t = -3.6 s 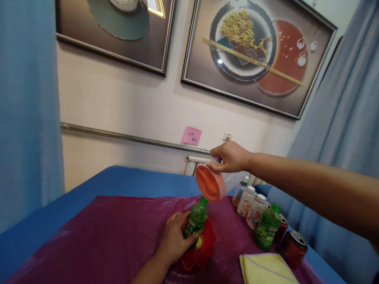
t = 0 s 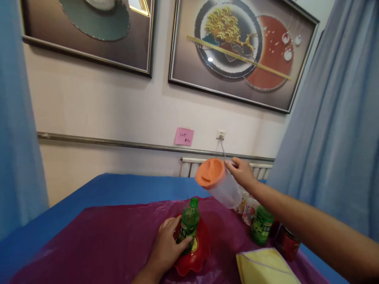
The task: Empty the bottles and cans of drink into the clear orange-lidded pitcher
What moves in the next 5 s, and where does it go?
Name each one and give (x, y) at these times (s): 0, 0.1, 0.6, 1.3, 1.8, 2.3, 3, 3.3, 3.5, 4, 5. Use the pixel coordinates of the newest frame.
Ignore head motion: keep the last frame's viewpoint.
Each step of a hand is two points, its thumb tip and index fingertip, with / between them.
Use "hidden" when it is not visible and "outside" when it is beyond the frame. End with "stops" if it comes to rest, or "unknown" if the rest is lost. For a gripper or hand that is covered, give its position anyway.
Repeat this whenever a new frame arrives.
clear pitcher with orange lid: (220, 184) (219, 189) (224, 204) (225, 207) (224, 203) stops
green plastic tea bottle: (189, 224) (189, 225) (186, 221) (186, 220) (191, 221) (192, 222) (193, 222) (198, 225) (202, 221) (284, 234) (282, 238)
folded yellow cloth: (265, 268) (265, 268) (265, 268) (265, 268) (265, 268) (287, 273) (259, 261) (261, 250) stops
left hand: (188, 238)/(185, 217) (188, 237)/(184, 217) (187, 230)/(181, 214) (189, 229)/(181, 214) (194, 232)/(186, 215) stops
right hand: (225, 163)/(235, 170) (232, 168)/(239, 179) (251, 195)/(246, 206) (250, 207)/(248, 205) (231, 235)/(229, 220) outside/(263, 277) (219, 273)/(216, 250) (200, 244)/(206, 208) (198, 234)/(205, 207) (276, 230)/(289, 221) (259, 272)/(256, 255)

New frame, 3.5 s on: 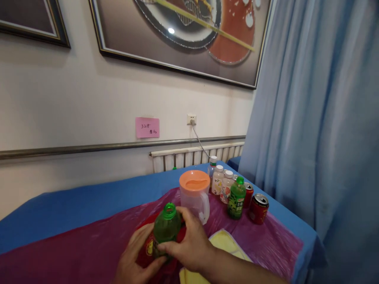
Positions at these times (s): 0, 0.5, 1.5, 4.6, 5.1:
green plastic tea bottle: (166, 230) (253, 213) (250, 216) stops
left hand: (162, 254)/(156, 227) (145, 232)/(144, 236) (139, 231)/(136, 228) unknown
right hand: (159, 251)/(168, 213) (246, 212)/(257, 199) (233, 257)/(230, 241) outside (300, 232)/(294, 227)

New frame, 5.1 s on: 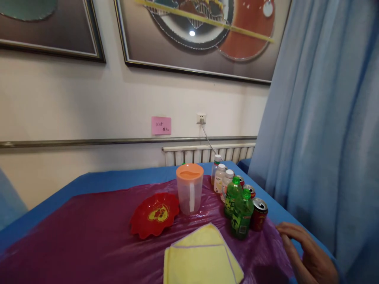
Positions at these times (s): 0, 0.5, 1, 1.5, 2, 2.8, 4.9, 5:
right hand: (285, 240)/(279, 233) (208, 266)/(201, 267) (207, 242)/(203, 244) (186, 253)/(182, 256) (153, 195)/(154, 162) (168, 185)/(173, 160) (214, 274)/(202, 267) (213, 272)/(202, 265)

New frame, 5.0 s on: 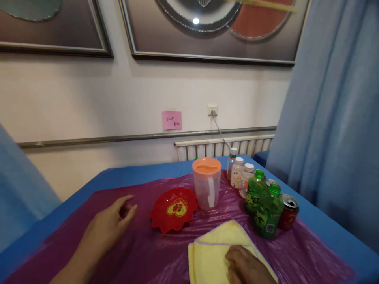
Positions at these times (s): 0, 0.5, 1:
left hand: (135, 207)/(133, 200) outside (108, 235)/(107, 221)
right hand: (238, 270)/(225, 263) (222, 200)/(225, 185) (213, 198)/(213, 191)

